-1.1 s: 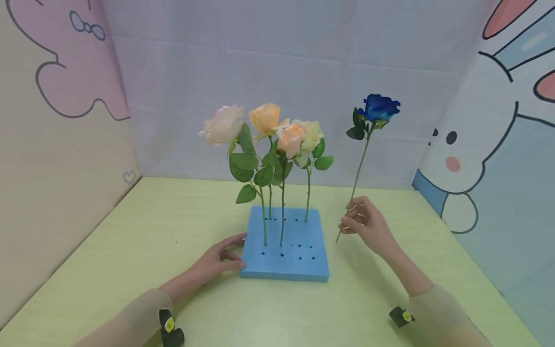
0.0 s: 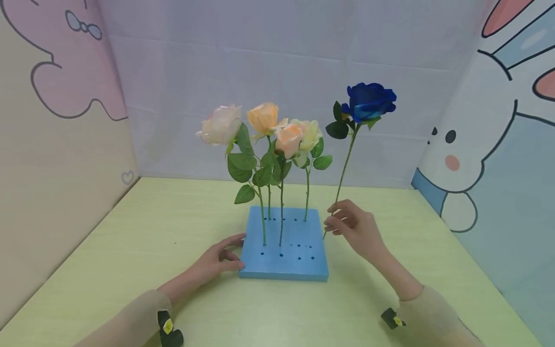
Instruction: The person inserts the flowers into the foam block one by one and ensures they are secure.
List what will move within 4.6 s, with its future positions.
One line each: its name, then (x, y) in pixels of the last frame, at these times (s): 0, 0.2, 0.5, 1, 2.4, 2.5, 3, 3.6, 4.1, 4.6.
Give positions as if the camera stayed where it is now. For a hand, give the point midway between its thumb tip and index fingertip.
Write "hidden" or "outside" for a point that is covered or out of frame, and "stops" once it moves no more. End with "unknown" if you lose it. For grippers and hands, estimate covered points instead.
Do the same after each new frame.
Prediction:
blue artificial rose: (350, 148) (345, 154) (339, 157) (338, 162) (324, 167) (322, 167) (318, 169) (312, 172) stops
right hand: (327, 217) (323, 220) (318, 222) (314, 224) (308, 226) (307, 227) (305, 229) (304, 234) stops

